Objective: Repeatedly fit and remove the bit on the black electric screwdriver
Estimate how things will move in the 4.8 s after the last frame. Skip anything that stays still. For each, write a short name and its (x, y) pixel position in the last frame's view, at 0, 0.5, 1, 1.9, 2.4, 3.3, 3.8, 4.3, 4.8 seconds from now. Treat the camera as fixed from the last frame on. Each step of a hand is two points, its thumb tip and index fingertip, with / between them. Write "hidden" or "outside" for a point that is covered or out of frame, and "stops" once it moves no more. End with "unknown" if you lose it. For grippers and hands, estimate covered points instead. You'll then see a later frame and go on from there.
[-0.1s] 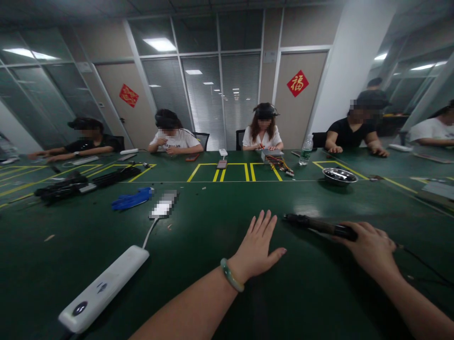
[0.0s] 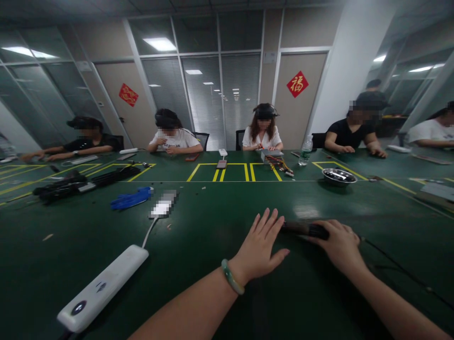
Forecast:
black electric screwdriver: (309, 230) (247, 241) (245, 240) (240, 239) (242, 241) (246, 240) stops
left hand: (290, 254)/(285, 219) (280, 240)/(281, 220) (281, 249)/(284, 232) (275, 254)/(281, 242) (282, 256)/(280, 247) (287, 255)/(280, 246) (285, 254)/(282, 247) stops
right hand: (313, 235)/(314, 224) (265, 238)/(259, 230) (307, 260)/(307, 256) (303, 219)/(302, 221) (292, 240)/(289, 241) (292, 241)/(289, 243) (294, 243)/(291, 242) (293, 251)/(290, 251) (292, 250)/(288, 249)

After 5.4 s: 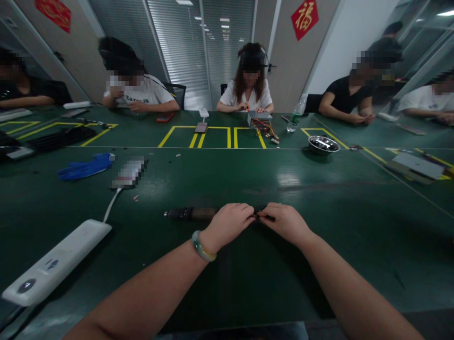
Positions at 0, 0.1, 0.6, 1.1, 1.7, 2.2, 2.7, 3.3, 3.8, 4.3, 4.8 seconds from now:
black electric screwdriver: (210, 214) (210, 214) (211, 214) (210, 213) (264, 201) (344, 203) stops
left hand: (255, 220)/(251, 218) (255, 220)/(252, 218) (253, 221)/(251, 217) (254, 219)/(251, 214) (255, 220)/(260, 210) (256, 222)/(253, 199) stops
right hand: (263, 218)/(259, 217) (261, 218)/(258, 218) (260, 218)/(256, 218) (260, 215)/(254, 215) (306, 199)/(304, 201) unknown

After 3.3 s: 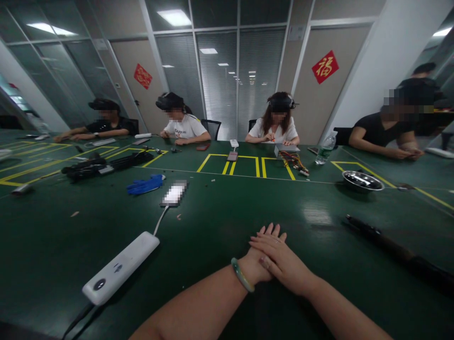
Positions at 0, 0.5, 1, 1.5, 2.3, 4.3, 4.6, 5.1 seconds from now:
black electric screwdriver: (401, 253) (401, 253) (401, 253) (401, 253) (401, 253) hidden (330, 227) (271, 236)
left hand: (283, 260)/(289, 236) (282, 260)/(289, 237) (283, 260)/(289, 237) (283, 260)/(289, 237) (290, 266)/(289, 237) (296, 260)/(291, 232) (301, 259)/(309, 242) (302, 261)/(309, 254)

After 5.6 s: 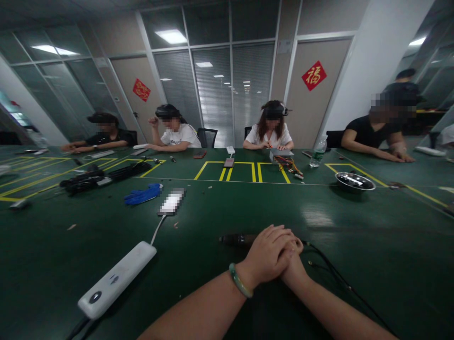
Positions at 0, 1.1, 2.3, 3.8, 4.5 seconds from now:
right hand: (272, 242)/(266, 229) (306, 267)/(305, 262) (324, 236)/(319, 234) (313, 253)/(311, 253) (312, 252)/(310, 253)

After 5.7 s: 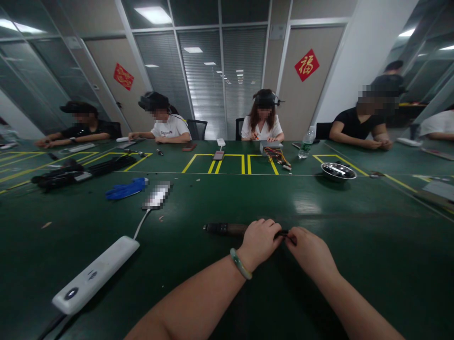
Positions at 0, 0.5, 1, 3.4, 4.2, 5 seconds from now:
black electric screwdriver: (245, 230) (244, 231) (244, 231) (377, 237) stops
left hand: (283, 239)/(279, 235) (283, 238)/(279, 234) (282, 241)/(280, 234) (266, 251)/(270, 232) (262, 265)/(271, 237) unknown

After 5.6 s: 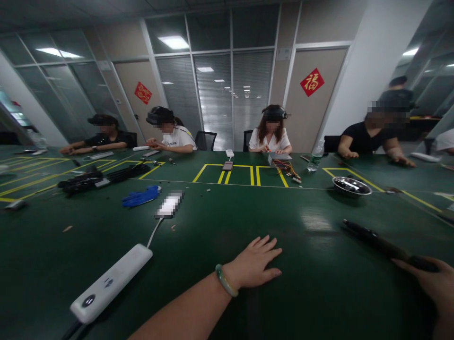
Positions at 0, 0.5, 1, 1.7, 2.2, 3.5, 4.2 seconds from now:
black electric screwdriver: (364, 242) (341, 231) (265, 237) (262, 242) (260, 243) stops
left hand: (283, 275)/(285, 250) (288, 269)/(289, 233) (269, 248)/(273, 227) (271, 255)/(260, 239) (267, 253)/(255, 238) (277, 260)/(285, 242) (285, 257)/(292, 242)

